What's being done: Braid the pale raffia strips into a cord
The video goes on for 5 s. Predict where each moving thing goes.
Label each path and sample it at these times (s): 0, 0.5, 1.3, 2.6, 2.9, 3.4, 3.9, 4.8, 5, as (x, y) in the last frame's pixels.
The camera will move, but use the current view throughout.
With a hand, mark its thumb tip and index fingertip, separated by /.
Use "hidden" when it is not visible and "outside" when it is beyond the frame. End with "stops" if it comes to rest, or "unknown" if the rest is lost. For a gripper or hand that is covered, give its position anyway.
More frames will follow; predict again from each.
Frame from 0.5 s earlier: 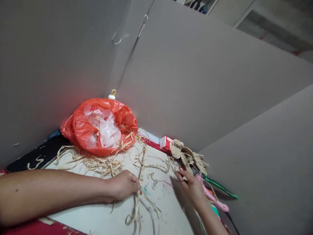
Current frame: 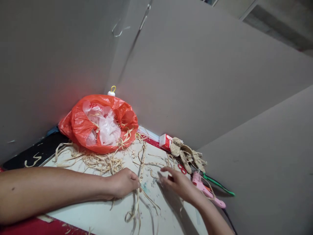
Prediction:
braided raffia cord: (141, 170) (142, 171) (141, 173) (141, 179) (141, 173) (142, 174) (142, 174) (142, 172) (143, 171)
pale raffia strip: hidden hidden hidden (121, 146) (123, 138) (127, 136) (139, 145) (160, 213) (148, 190)
right hand: (164, 176)/(164, 175) (164, 133)/(165, 139) (157, 182)/(158, 184) (124, 152)/(119, 150) (126, 139)/(124, 141) (129, 138)/(128, 140) (141, 141)/(142, 144) (165, 199)/(168, 202) (147, 186)/(148, 189)

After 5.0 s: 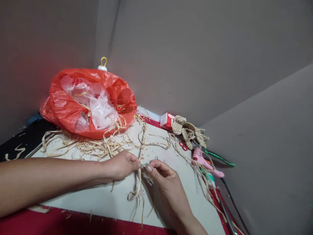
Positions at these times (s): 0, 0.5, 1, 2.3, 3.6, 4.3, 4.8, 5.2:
left hand: (143, 164)/(138, 171) (143, 164)/(137, 172) (145, 165)/(137, 173) (146, 169)/(141, 179) (147, 166)/(141, 176) (145, 169)/(142, 178) (143, 167)/(138, 175) (144, 173)/(143, 180)
right hand: (146, 167)/(148, 169) (145, 169)/(145, 173) (146, 169)/(146, 174) (142, 170)/(140, 182) (155, 177)/(154, 186) (143, 166)/(145, 182) (145, 163)/(146, 178) (144, 164)/(143, 178)

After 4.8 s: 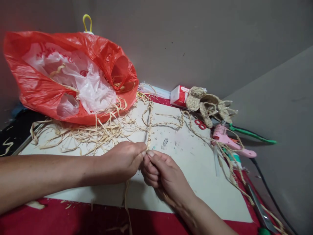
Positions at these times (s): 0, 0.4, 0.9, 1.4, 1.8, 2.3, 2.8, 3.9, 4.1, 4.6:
left hand: (146, 154)/(141, 163) (148, 161)/(147, 169) (149, 169)/(149, 171) (148, 158)/(149, 165) (145, 156)/(141, 167) (150, 159)/(145, 168) (149, 160)/(144, 171) (153, 160)/(145, 170) (151, 161)/(146, 171) (145, 165)/(145, 177)
right hand: (148, 150)/(150, 167) (147, 151)/(147, 166) (146, 154)/(149, 167) (148, 155)/(149, 166) (148, 159)/(153, 172) (146, 160)/(145, 173) (145, 162)/(148, 180) (157, 151)/(151, 159) (149, 155)/(151, 172) (144, 156)/(145, 173)

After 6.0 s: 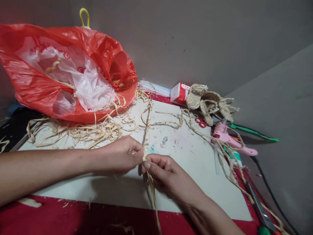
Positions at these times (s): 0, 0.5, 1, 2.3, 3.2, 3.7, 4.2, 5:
pale raffia strip: hidden hidden hidden hidden hidden (117, 96) (129, 95) (122, 107)
left hand: (146, 158)/(143, 170) (149, 158)/(141, 165) (146, 157)/(139, 162) (140, 162)/(139, 166) stops
right hand: (143, 161)/(143, 174) (146, 162)/(147, 176) (167, 149)/(171, 162) (130, 102)/(125, 100) (127, 93)/(126, 94) (118, 100)/(122, 101) (128, 85)/(133, 89) (124, 105)/(125, 109)

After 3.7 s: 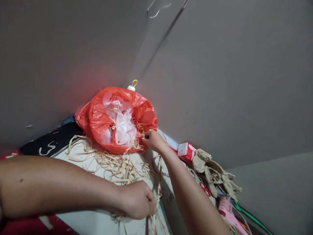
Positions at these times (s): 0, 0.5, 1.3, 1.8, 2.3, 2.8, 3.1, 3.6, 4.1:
pale raffia strip: (142, 136) (154, 140) (146, 147) (157, 137) (193, 172) (172, 211) (177, 207) (163, 218) (163, 218)
left hand: (152, 213)/(151, 217) (154, 213)/(151, 218) (154, 212)/(151, 217) (154, 212)/(150, 216) (157, 209)/(151, 216) (161, 209)/(154, 214) (162, 209)/(154, 215) (163, 208)/(156, 217) (163, 208)/(156, 221)
right hand: (142, 139)/(146, 141) (156, 134)/(158, 137) (148, 147)/(148, 150) (159, 138)/(158, 136) (197, 175)/(193, 172) (179, 216)/(177, 214) (180, 211)/(181, 220) (166, 222)/(166, 234) (167, 227)/outside

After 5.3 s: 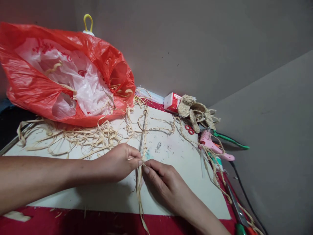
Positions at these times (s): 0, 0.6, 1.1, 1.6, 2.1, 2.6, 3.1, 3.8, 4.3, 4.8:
left hand: (144, 162)/(139, 172) (141, 163)/(134, 172) (143, 167)/(138, 182) (143, 169)/(134, 176) (144, 166)/(136, 170) (138, 168)/(132, 170) (135, 173)/(134, 182) (141, 168)/(138, 172) (142, 171)/(139, 179) (145, 169)/(137, 178)
right hand: (144, 168)/(147, 180) (143, 161)/(141, 174) (145, 171)/(143, 179) (143, 186)/(135, 176) (162, 163)/(153, 160) (140, 160)/(145, 177) (137, 161)/(141, 179) (139, 165)/(139, 176) (143, 166)/(143, 179) (142, 171)/(141, 182)

